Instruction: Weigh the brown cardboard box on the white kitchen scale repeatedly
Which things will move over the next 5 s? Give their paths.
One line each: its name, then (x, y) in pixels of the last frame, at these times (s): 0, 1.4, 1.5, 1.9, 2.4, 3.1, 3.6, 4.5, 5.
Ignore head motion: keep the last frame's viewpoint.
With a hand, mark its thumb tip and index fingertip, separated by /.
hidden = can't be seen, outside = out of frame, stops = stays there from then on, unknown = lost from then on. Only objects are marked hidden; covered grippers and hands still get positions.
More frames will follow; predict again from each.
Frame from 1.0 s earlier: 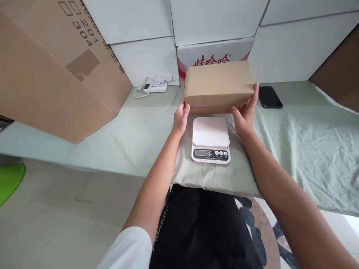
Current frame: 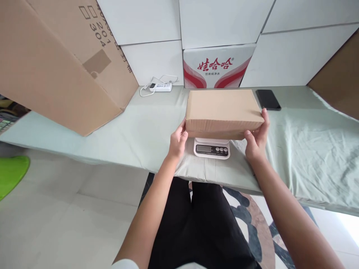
small brown cardboard box: (223, 114) (218, 97) (218, 98) (217, 98) (217, 98) (222, 99) (223, 115) (223, 111) (220, 97)
left hand: (187, 130)/(190, 117) (193, 103)/(196, 101) (193, 103)/(196, 101) (182, 99)/(181, 97) (186, 101)/(189, 100) (186, 112)/(189, 103) (186, 129)/(188, 119) (187, 124)/(190, 115) (194, 109)/(194, 101)
right hand: (242, 133)/(259, 109) (235, 104)/(242, 89) (235, 104)/(242, 90) (246, 104)/(259, 90) (243, 106)/(251, 92) (243, 118)/(259, 93) (244, 134)/(259, 112) (253, 130)/(265, 106) (239, 105)/(245, 91)

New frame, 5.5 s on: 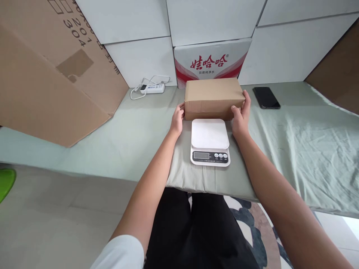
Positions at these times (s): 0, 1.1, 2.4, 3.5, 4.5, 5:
small brown cardboard box: (214, 99) (225, 95) (215, 89) (212, 99) stops
left hand: (183, 107)/(186, 103) (181, 120)/(184, 101) (184, 101)/(186, 92) (138, 105)/(140, 100) (148, 106)/(159, 101) (149, 112)/(161, 105)
right hand: (232, 106)/(241, 90) (248, 120)/(269, 89) (241, 95)/(246, 76) (267, 98)/(277, 85) (278, 98)/(258, 97) (274, 104)/(260, 103)

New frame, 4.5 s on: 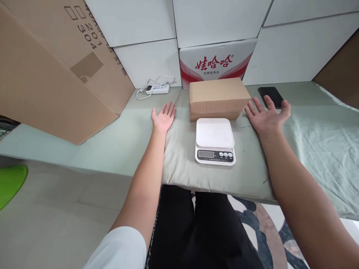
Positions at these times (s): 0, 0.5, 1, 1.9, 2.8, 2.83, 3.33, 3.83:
left hand: (154, 106)/(164, 101) (155, 112)/(166, 105) (151, 113)/(164, 104) (142, 111)/(162, 106) (149, 105)/(165, 102) (149, 105)/(165, 102) (151, 106)/(166, 102) (155, 107)/(166, 104)
right hand: (285, 97)/(264, 96) (281, 104)/(266, 103) (275, 100)/(261, 103) (282, 98)/(262, 103) (279, 99)/(263, 101) stops

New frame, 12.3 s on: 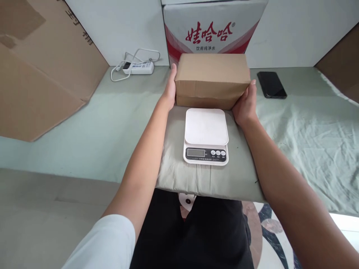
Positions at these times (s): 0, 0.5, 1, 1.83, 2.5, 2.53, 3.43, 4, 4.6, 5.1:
small brown cardboard box: (211, 80) (224, 99) (225, 106) (222, 105) (222, 105) (222, 105) (228, 62) (214, 83) stops
left hand: (170, 51)/(191, 68) (157, 103)/(180, 87) (159, 106)/(183, 97) (145, 103)/(164, 87) (139, 101)/(156, 83) (139, 100)/(156, 83) (166, 62)/(180, 75) (173, 77)/(187, 82) (153, 80)/(171, 79) (169, 85)/(185, 87)
right hand: (255, 75)/(241, 71) (296, 112)/(269, 88) (299, 127)/(271, 95) (313, 121)/(287, 90) (305, 115)/(287, 90) (306, 115)/(287, 89) unknown

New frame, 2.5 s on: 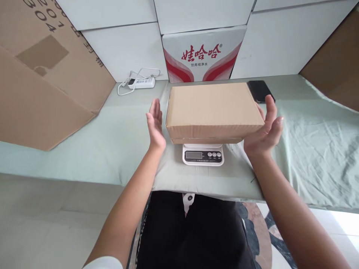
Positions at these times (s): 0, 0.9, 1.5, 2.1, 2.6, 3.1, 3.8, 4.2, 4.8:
small brown cardboard box: (213, 113) (217, 77) (208, 93) (208, 93) (207, 94) (208, 94) (208, 112) (210, 115) (209, 115)
left hand: (144, 112)/(158, 96) (165, 80)/(178, 89) (172, 91)/(184, 94) (154, 94)/(170, 92) (168, 97)/(183, 98) (170, 96)/(182, 98) (156, 132)/(173, 118) (161, 136)/(176, 123) (139, 133)/(144, 117)

